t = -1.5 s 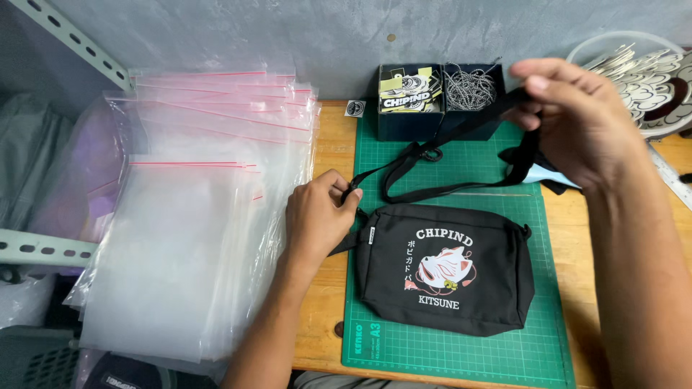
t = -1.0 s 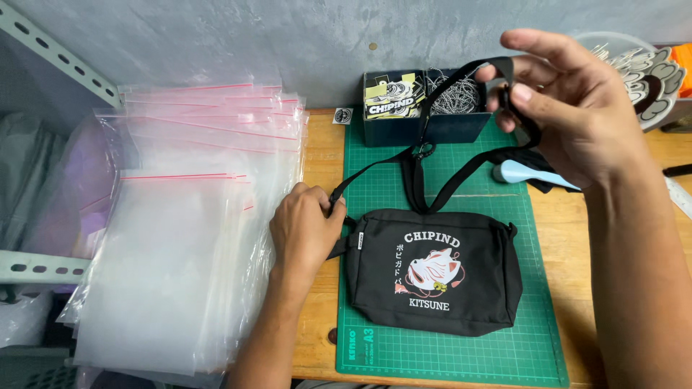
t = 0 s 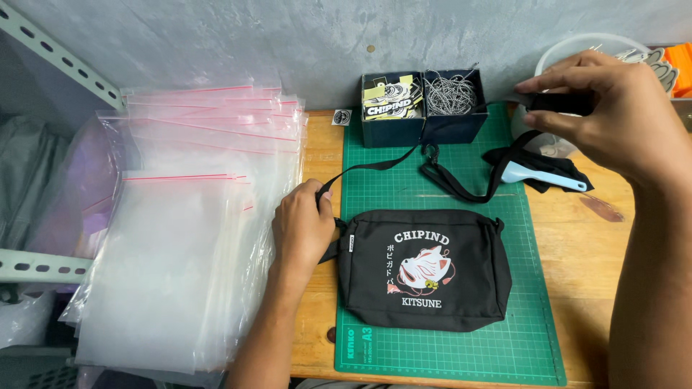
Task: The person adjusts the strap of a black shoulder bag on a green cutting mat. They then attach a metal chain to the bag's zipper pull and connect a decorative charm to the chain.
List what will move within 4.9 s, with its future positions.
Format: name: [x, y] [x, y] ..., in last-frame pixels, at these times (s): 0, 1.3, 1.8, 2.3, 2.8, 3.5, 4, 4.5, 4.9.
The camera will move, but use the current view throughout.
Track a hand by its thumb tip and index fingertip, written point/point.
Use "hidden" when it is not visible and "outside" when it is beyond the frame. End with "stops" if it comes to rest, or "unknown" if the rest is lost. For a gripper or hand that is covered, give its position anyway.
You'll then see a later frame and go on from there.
black bag strap with clips: [454, 124] [425, 177] [461, 162] [459, 163] [451, 153] [437, 165] [436, 170] [430, 118] [450, 120]
left hand: [325, 195]/[322, 202] [348, 194]/[348, 196] [372, 216]/[367, 190] [364, 210]/[365, 199] [357, 203]/[358, 197] [342, 209]/[348, 201] [361, 220]/[361, 212] [343, 199]/[336, 204] [327, 187]/[315, 209]
right hand: [525, 121]/[519, 84] [438, 163]/[415, 144] [375, 191]/[372, 186] [382, 208]/[389, 196] [372, 204]/[375, 190] [446, 133]/[449, 111] [433, 153]/[439, 130] [510, 77]/[509, 91] [509, 118]/[498, 102]

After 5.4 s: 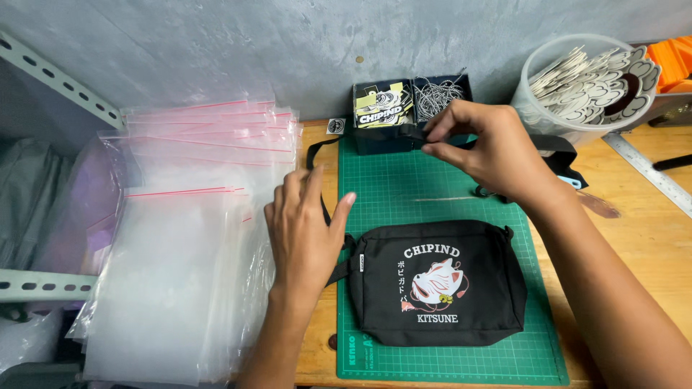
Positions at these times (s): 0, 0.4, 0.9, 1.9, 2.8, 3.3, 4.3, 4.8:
black shoulder bag with fox mask print: [436, 282] [436, 282] [436, 282] [436, 282] [436, 282] [421, 254] [419, 283] [419, 283]
black bag strap with clips: [411, 133] [387, 157] [388, 165] [392, 153] [380, 165] [400, 150] [423, 162] [411, 156]
left hand: [351, 197]/[321, 168] [389, 167]/[388, 146] [392, 179]/[384, 152] [376, 166]/[370, 143] [365, 161]/[360, 153] [344, 162]/[339, 161] [335, 205]/[340, 199] [350, 195]/[338, 192]
right hand: [430, 150]/[431, 137] [405, 174]/[403, 158] [397, 176]/[396, 155] [429, 142]/[429, 159] [391, 154]/[394, 159] [433, 130]/[436, 130] [494, 185]/[480, 154] [458, 202]/[466, 193]

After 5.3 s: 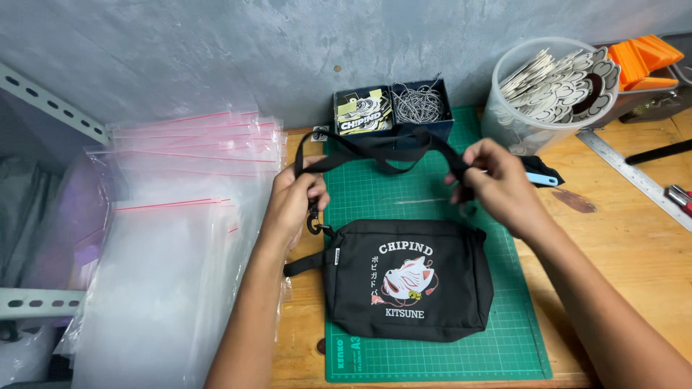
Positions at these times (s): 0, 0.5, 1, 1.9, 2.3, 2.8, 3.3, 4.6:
black shoulder bag with fox mask print: [407, 278] [407, 278] [407, 278] [407, 278] [407, 278] [407, 278] [407, 278] [390, 282]
black bag strap with clips: [387, 149] [411, 172] [408, 172] [434, 165] [410, 182] [438, 174] [430, 187] [381, 179]
left hand: [314, 177]/[330, 162] [308, 191]/[319, 182] [313, 197]/[323, 191] [353, 178]/[369, 195] [313, 171]/[329, 183] [299, 166]/[310, 175] [298, 179]/[311, 154] [454, 233]/[442, 226]
right hand: [466, 181]/[460, 165] [536, 170]/[521, 139] [537, 167]/[528, 164] [506, 219]/[496, 227] [524, 216]/[518, 235] [615, 194]/[586, 207] [598, 194]/[574, 179] [478, 193]/[483, 198]

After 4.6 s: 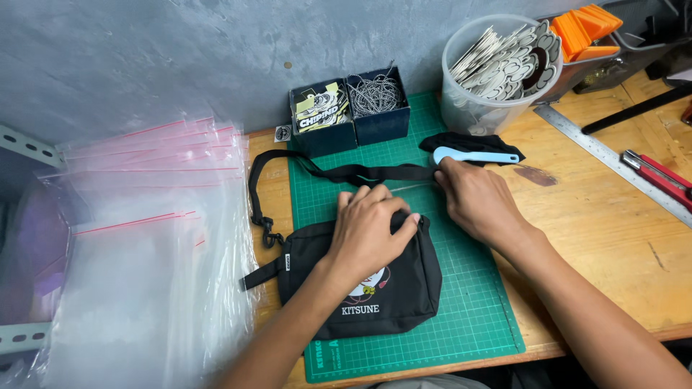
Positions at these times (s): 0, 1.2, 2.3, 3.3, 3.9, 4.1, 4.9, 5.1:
black bag strap with clips: [344, 174] [342, 181] [343, 181] [342, 184] [340, 184] [340, 186] [342, 172] [362, 185]
left hand: [417, 221]/[406, 215] [410, 222]/[411, 212] [410, 223]/[413, 216] [422, 230]/[414, 225] [425, 225]/[423, 223] [429, 226]/[426, 227] [397, 215]/[413, 198] [345, 199]/[359, 158]
right hand: [440, 178]/[445, 182] [448, 197]/[423, 175] [423, 221]/[414, 192] [420, 191]/[399, 172] [418, 185]/[396, 175] [415, 187]/[389, 178] [420, 166]/[413, 145] [428, 164]/[409, 157]

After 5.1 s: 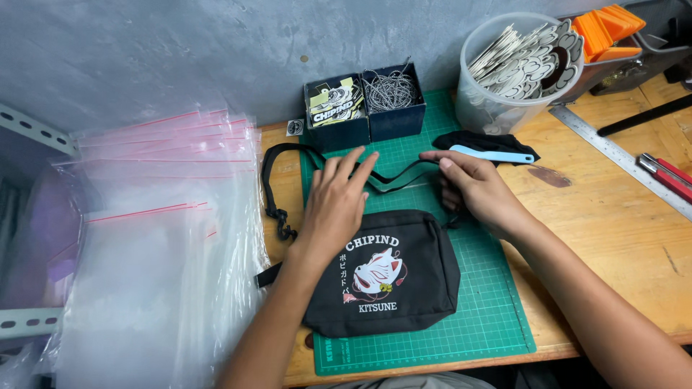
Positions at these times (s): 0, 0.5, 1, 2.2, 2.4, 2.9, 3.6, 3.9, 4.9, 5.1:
black bag strap with clips: [376, 182] [367, 183] [390, 197] [366, 194] [366, 191] [363, 183] [361, 181] [363, 181] [365, 190] [365, 192]
left hand: [359, 195]/[375, 154] [362, 190]/[356, 173] [381, 193]/[384, 168] [344, 226]/[334, 223] [335, 214]/[329, 210] [339, 200]/[336, 178] [337, 193]/[346, 186] [336, 190]/[351, 181] [351, 226]/[348, 218] [353, 238]/[344, 231]
right hand: [444, 162]/[424, 155] [438, 186]/[431, 166] [449, 195]/[448, 184] [396, 191]/[402, 182] [397, 214]/[402, 186] [400, 191]/[386, 172] [392, 214]/[371, 178] [391, 216]/[368, 163] [392, 191]/[389, 185] [395, 190]/[392, 183]

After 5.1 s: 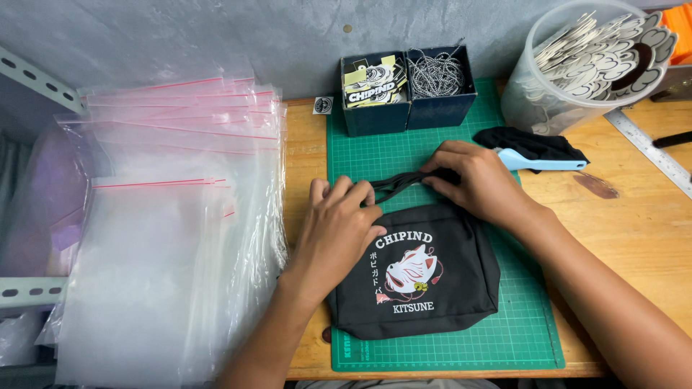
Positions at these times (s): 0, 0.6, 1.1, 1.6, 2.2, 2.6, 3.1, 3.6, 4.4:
black shoulder bag with fox mask print: [411, 270] [427, 265] [421, 277] [420, 262] [427, 240] [417, 254] [418, 231] [407, 234] [404, 236]
black bag strap with clips: [398, 183] [410, 200] hidden hidden hidden hidden hidden hidden hidden
left hand: [381, 231]/[373, 223] [405, 210]/[401, 207] [406, 213]/[406, 207] [398, 213]/[387, 206] [382, 200]/[370, 191] [384, 197]/[369, 194] [378, 181]/[367, 179] [377, 190]/[381, 165] [428, 238]/[439, 203]
right hand: [428, 183]/[427, 175] [441, 209]/[441, 209] [435, 238]/[428, 238] [433, 213]/[424, 209] [442, 180]/[436, 178] [440, 198]/[438, 200] [440, 173]/[437, 169] [453, 164]/[438, 156] [466, 181]/[459, 169]

